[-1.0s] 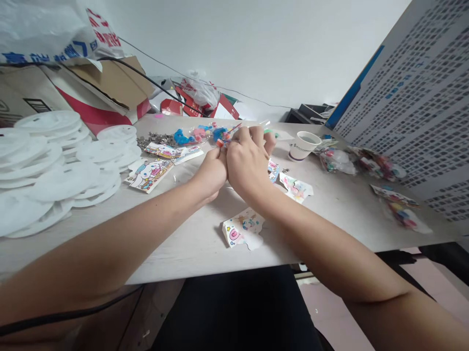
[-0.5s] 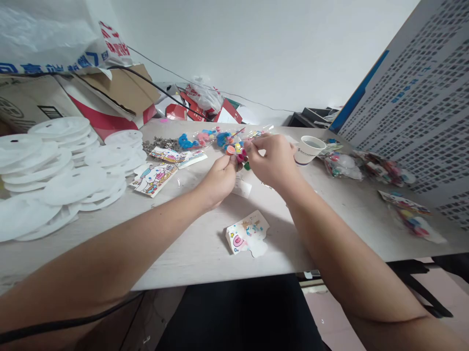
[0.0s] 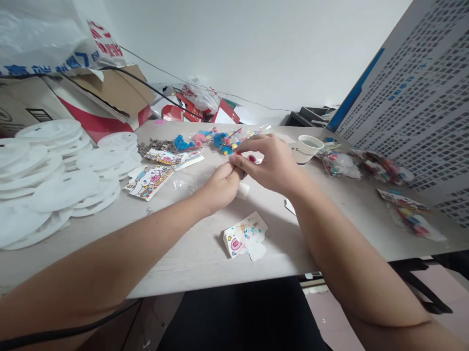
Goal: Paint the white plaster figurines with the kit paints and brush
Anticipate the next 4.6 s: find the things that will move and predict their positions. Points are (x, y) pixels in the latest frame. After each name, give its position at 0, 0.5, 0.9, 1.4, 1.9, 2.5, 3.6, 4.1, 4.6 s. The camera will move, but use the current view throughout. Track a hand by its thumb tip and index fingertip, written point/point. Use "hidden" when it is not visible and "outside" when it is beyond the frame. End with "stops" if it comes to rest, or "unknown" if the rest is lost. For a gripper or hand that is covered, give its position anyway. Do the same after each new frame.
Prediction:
strip of small paint pots: (245, 158) (239, 166) (240, 167) (240, 168) (240, 170) (236, 161) (243, 144) (235, 163) (235, 166)
left hand: (243, 161)/(247, 172) (230, 146)/(239, 155) (228, 150)/(235, 162) unknown
right hand: (232, 156)/(233, 159) (229, 154)/(232, 155) (232, 153)/(234, 169) (236, 157)/(236, 170) (234, 155)/(235, 152) (241, 157)/(241, 147) (247, 156)/(247, 149) (246, 167)/(243, 161) (229, 200)/(234, 182)

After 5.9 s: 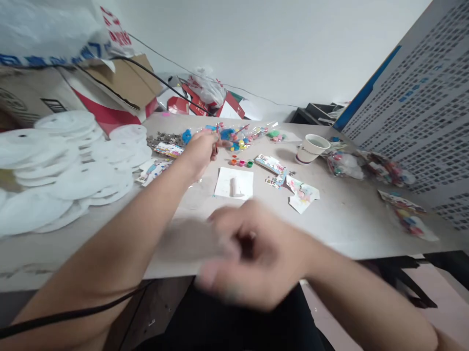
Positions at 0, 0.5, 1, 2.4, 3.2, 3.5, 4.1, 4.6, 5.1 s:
thin red paintbrush: (218, 142) (198, 118) (199, 122) (213, 133) (241, 152) (246, 154) (251, 150) (253, 149) (244, 160)
left hand: (219, 137)/(218, 140) (197, 112)/(192, 117) (204, 116)/(199, 122) (216, 120)/(212, 126) (243, 149)/(235, 152) (241, 151)/(232, 151) (240, 158)/(240, 158) (222, 161)/(219, 164) (232, 163)/(235, 158)

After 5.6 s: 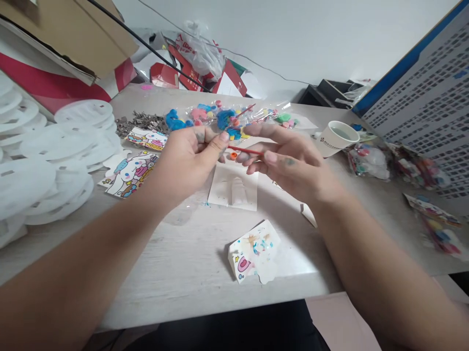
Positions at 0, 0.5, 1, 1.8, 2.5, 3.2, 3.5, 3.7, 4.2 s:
thin red paintbrush: (248, 152) (243, 140) (244, 142) (244, 146) (262, 151) (259, 161) (260, 160) (261, 161) (258, 154)
white plaster figurine: (238, 191) (238, 191) (238, 191) (238, 191) (238, 191) (238, 191) (238, 191) (238, 191) (238, 181)
left hand: (232, 135)/(227, 155) (218, 154)/(203, 140) (235, 181)/(226, 166) (248, 174)/(231, 158) (250, 215)/(234, 173) (249, 213)/(241, 178) (252, 217)/(235, 184) (249, 211)/(243, 183) (238, 192)/(232, 166)
right hand: (265, 158)/(245, 136) (245, 129)/(251, 145) (243, 137)/(249, 152) (241, 143)/(241, 156) (268, 131)/(269, 153) (262, 137)/(263, 159) (263, 134)/(266, 156) (265, 135)/(267, 155) (270, 140)/(264, 153)

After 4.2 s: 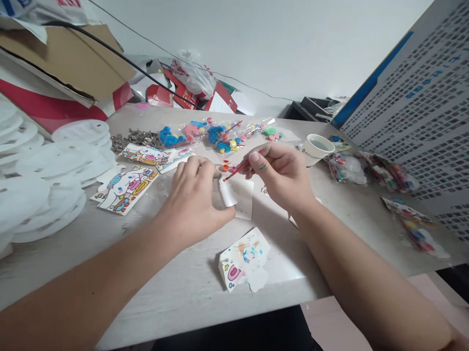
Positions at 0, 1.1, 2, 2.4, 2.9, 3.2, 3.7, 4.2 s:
thin red paintbrush: (241, 167) (238, 169) (242, 161) (233, 161) (234, 160) (234, 163) (229, 165) (238, 161)
white plaster figurine: (227, 192) (225, 191) (215, 182) (215, 181) (220, 181) stops
left hand: (227, 202)/(221, 178) (226, 199)/(217, 177) (217, 190)/(206, 170) (213, 187)/(206, 169) (221, 189)/(211, 167) (221, 190)/(209, 169) stops
right hand: (249, 155)/(247, 166) (248, 162)/(242, 169) (251, 155)/(241, 157) (236, 161)/(226, 164) (250, 151)/(241, 156) (245, 157)/(235, 158) (242, 162)/(233, 160) (252, 155)/(241, 158)

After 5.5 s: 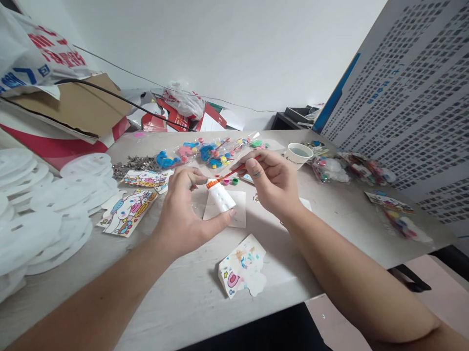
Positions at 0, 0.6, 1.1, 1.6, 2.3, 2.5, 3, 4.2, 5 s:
thin red paintbrush: (231, 174) (232, 175) (237, 170) (248, 162) (247, 183) (241, 182) (232, 178) stops
left hand: (224, 208)/(207, 182) (225, 211)/(207, 184) (226, 212)/(207, 183) (227, 210)/(207, 180) (233, 217)/(221, 181) (228, 214)/(214, 185) (228, 215)/(205, 188) (228, 215)/(207, 190) (222, 217)/(209, 197)
right hand: (248, 162)/(240, 167) (245, 165)/(239, 168) (248, 161)/(242, 165) (257, 152)/(255, 155) (242, 170)/(242, 172) (244, 165)/(242, 173) (250, 160)/(246, 178) (247, 165)/(244, 175) (242, 167)/(242, 175)

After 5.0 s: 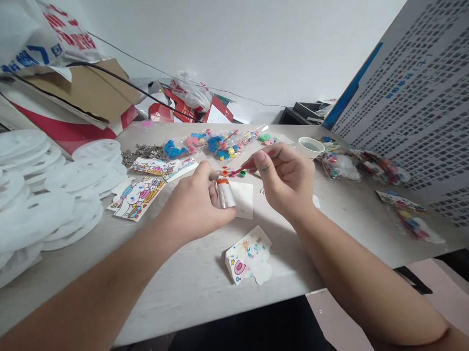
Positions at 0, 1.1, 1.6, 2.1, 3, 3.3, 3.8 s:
thin red paintbrush: (243, 169) hidden (244, 166) (245, 159) (252, 153) (252, 153) (244, 166)
white plaster figurine: (225, 193) (229, 200) (231, 188) (232, 176) (234, 176) (233, 175) (227, 192)
left hand: (230, 206)/(218, 185) (232, 212)/(227, 190) (238, 199)/(228, 176) (243, 185)/(230, 163) (242, 190)/(227, 158) (239, 190)/(226, 158) (233, 201)/(222, 181)

